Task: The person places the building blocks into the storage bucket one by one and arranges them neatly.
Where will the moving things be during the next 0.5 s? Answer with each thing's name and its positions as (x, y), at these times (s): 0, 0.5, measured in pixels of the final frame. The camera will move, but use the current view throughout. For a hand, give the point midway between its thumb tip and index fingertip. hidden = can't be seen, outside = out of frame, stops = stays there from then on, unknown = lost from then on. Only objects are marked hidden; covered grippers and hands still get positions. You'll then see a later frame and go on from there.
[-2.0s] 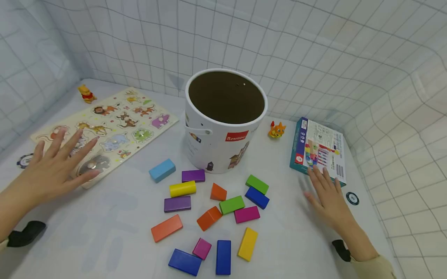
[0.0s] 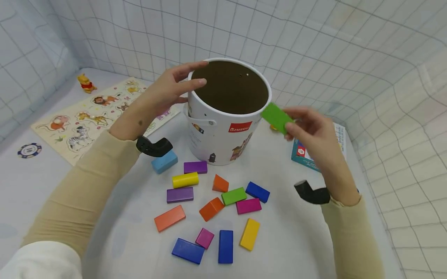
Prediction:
green rectangular block: (277, 118) (224, 85)
right hand: (275, 121) (225, 83)

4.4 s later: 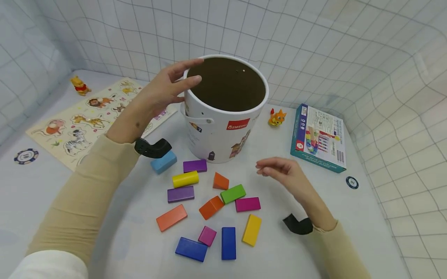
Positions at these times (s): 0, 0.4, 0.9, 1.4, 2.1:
magenta rectangular block: (248, 205) (248, 205) (249, 206) (271, 121) (220, 95)
right hand: (254, 167) (246, 199) (246, 202) (270, 121) (218, 87)

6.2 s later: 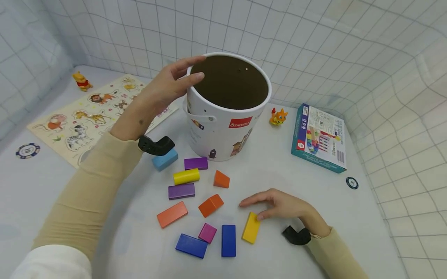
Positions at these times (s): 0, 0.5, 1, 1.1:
yellow rectangular block: (251, 228) (250, 229) (258, 221) (261, 207)
right hand: (242, 209) (243, 222) (255, 213) (258, 199)

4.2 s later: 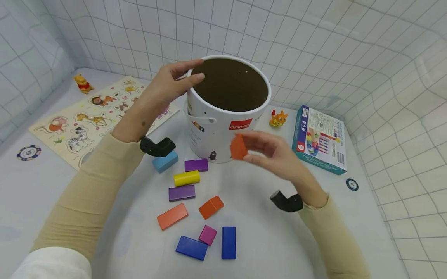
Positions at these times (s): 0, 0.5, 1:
orange triangular block: (238, 147) (227, 78) hidden
right hand: (232, 145) (219, 79) (217, 74)

